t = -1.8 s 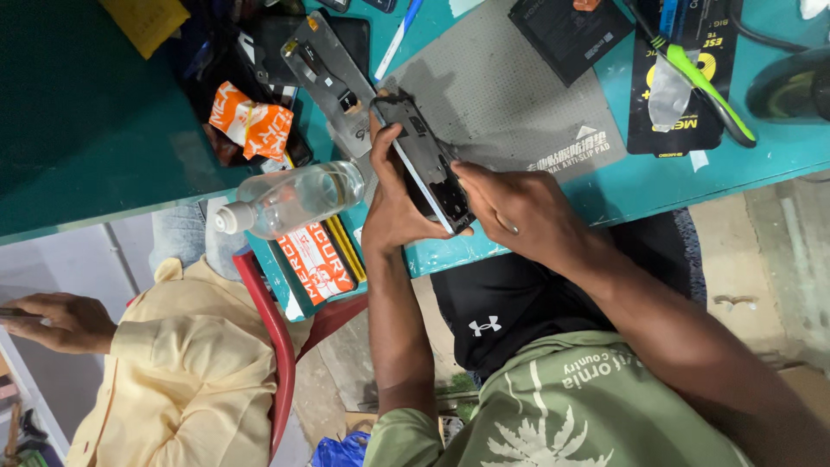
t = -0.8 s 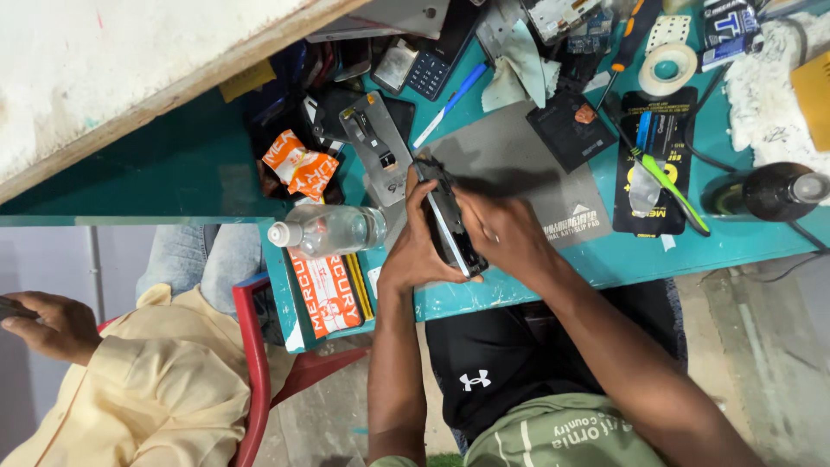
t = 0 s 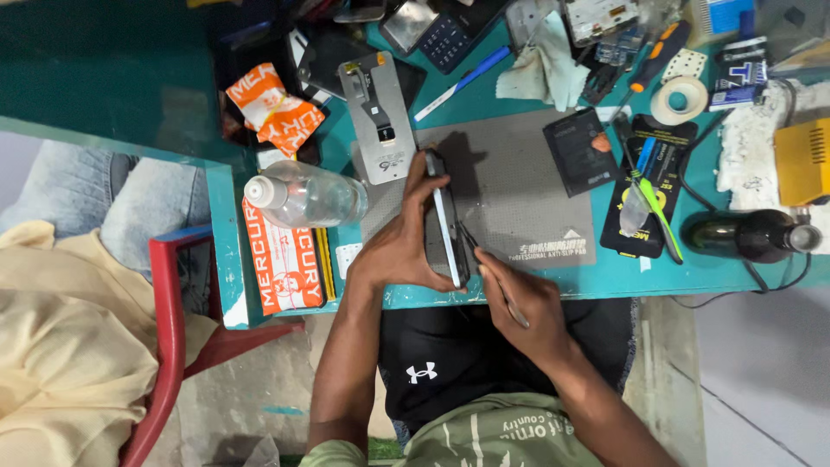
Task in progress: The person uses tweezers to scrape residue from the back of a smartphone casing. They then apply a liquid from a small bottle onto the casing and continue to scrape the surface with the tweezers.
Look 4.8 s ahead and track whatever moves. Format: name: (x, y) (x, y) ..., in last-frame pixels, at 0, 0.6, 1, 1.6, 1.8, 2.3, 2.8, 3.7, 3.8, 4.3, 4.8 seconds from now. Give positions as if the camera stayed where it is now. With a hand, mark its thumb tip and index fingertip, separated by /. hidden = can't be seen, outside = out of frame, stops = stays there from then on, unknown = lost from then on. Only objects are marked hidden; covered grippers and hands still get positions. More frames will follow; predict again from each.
metal tweezers: (493, 275) (482, 270) (473, 274) (475, 239) (480, 236) (480, 237) (480, 215) (494, 293) (481, 244) (493, 274) (505, 305)
right hand: (481, 273)/(479, 247) (476, 263)/(473, 241) (469, 260)/(464, 238) (467, 223)/(463, 199) (469, 223)/(466, 196) (468, 224)/(467, 199) (469, 203)/(467, 180) (484, 273)/(478, 248) (470, 225)/(465, 202) (479, 257)/(472, 234) (491, 285)/(486, 261)

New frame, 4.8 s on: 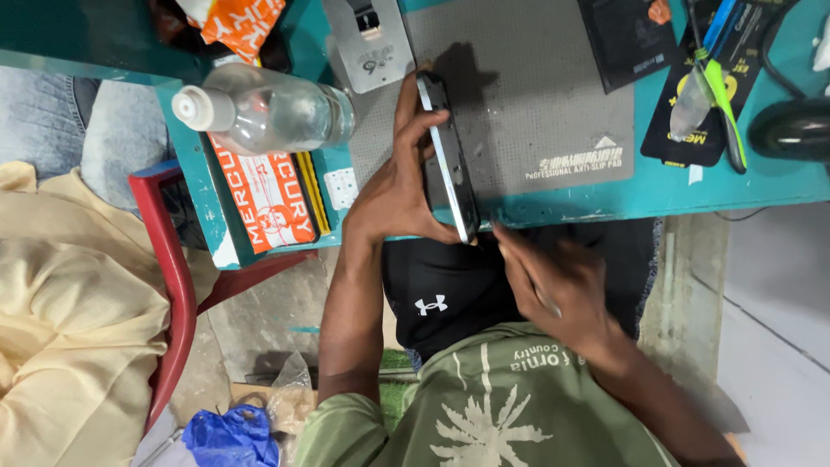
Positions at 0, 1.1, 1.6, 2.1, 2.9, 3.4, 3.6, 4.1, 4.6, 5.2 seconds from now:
black and silver smartphone casing: (447, 157) (430, 132) (434, 135) (431, 136) stops
metal tweezers: (523, 270) (528, 252) (536, 248) (513, 259) (512, 239) (508, 237) stops
left hand: (467, 243)/(438, 112) (459, 217)/(413, 88) (459, 223)/(419, 89) (459, 223)/(415, 88) (456, 218)/(413, 84) (455, 219)/(418, 81) (458, 217)/(414, 85) stops
right hand: (506, 246)/(499, 222) (513, 244)/(509, 213) (519, 246)/(516, 218) (507, 253)/(506, 230) (504, 233)/(502, 212) (504, 228)/(499, 208) (501, 228)/(498, 205) (504, 232)/(502, 209) (499, 229)/(497, 210) (497, 228)/(496, 207)

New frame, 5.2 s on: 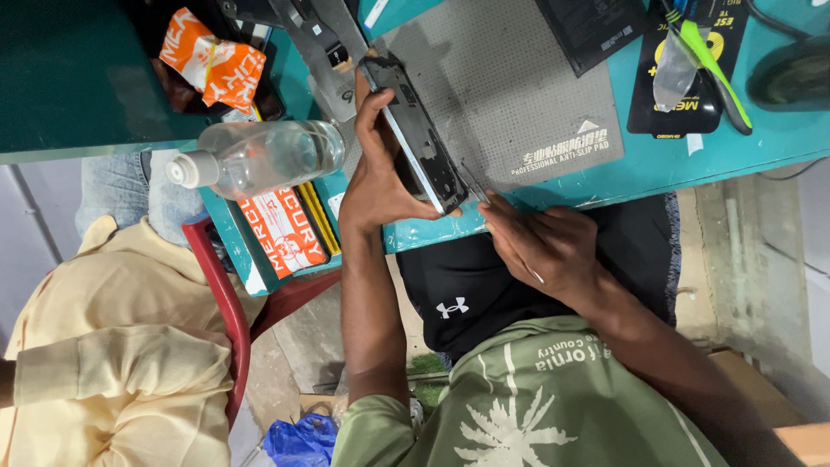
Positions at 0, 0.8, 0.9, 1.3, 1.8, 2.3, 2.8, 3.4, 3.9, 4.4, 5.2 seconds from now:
metal tweezers: (502, 224) (499, 221) (500, 221) (498, 221) (498, 222) (501, 223) (500, 225) (512, 237) (514, 240) (556, 188) (540, 156)
right hand: (497, 220)/(488, 201) (498, 216)/(487, 198) (497, 217)/(488, 198) (495, 220)/(486, 200) (495, 217)/(486, 198) (494, 220)/(488, 200) (494, 222)/(488, 202) (504, 229)/(498, 209) (505, 232)/(500, 213) (536, 219)/(547, 169) (512, 161)/(521, 143)

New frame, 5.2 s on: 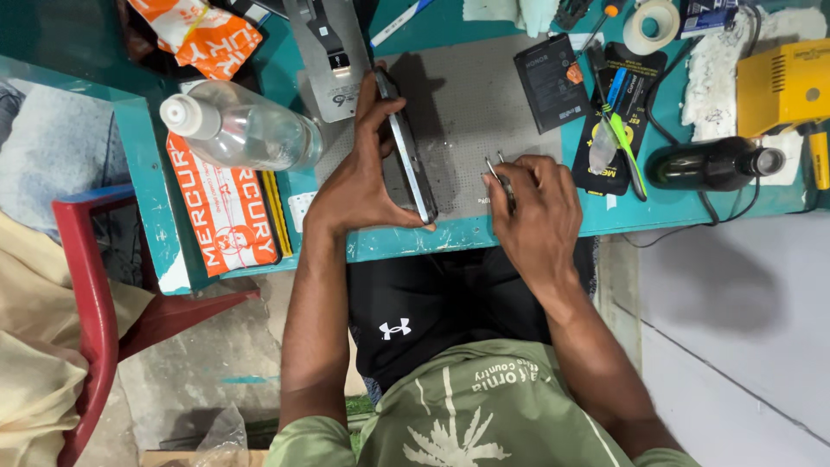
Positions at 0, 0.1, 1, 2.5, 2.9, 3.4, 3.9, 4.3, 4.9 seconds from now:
metal tweezers: (502, 185) (502, 180) (508, 189) (504, 214) (504, 214) (504, 214) (503, 196) (528, 226) (536, 227)
right hand: (488, 182)/(500, 168) (488, 174)/(497, 163) (493, 171)/(501, 172) (563, 273)/(572, 252) (589, 280)/(604, 243) (584, 236)/(585, 215) (490, 194)/(497, 185) (529, 185)/(527, 180) (534, 187)/(529, 179)

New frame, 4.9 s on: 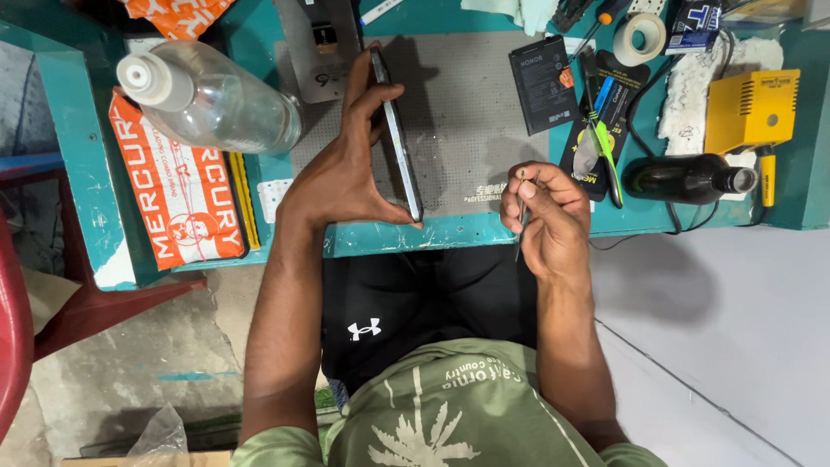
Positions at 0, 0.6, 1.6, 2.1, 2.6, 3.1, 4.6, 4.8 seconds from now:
black and silver smartphone casing: (397, 134) (395, 133) (397, 135) (395, 132) (390, 133) (391, 137) (376, 146) (376, 145)
metal tweezers: (521, 226) (531, 226) (571, 251) (595, 269) (604, 258) (507, 152) (472, 272) (453, 271)
left hand: (417, 232)/(396, 84) (415, 232)/(396, 85) (412, 232)/(396, 86) (411, 230)/(396, 83) (409, 231)/(390, 84) (410, 226)/(385, 85) (397, 240)/(367, 94) (395, 240)/(367, 93)
right hand: (527, 186)/(523, 177) (535, 188)/(530, 190) (492, 223)/(527, 174) (503, 256)/(540, 189) (515, 259)/(541, 219) (486, 157)/(491, 118) (451, 240)/(461, 214) (441, 244)/(449, 225)

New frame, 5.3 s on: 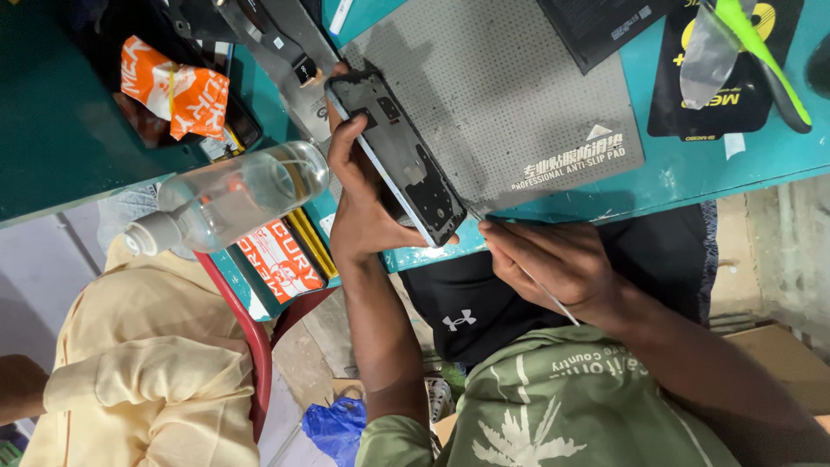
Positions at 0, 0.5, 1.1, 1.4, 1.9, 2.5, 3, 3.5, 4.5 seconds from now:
metal tweezers: (524, 267) (517, 266) (525, 260) (522, 259) (518, 241) (481, 214) (471, 185) (449, 166) (463, 196)
right hand: (498, 237)/(495, 223) (489, 233)/(483, 215) (494, 235)/(492, 220) (492, 233)/(488, 214) (486, 224)/(480, 207) (459, 197)/(452, 170) (448, 177)/(436, 151) (420, 155)/(403, 121) (446, 180)/(416, 153)

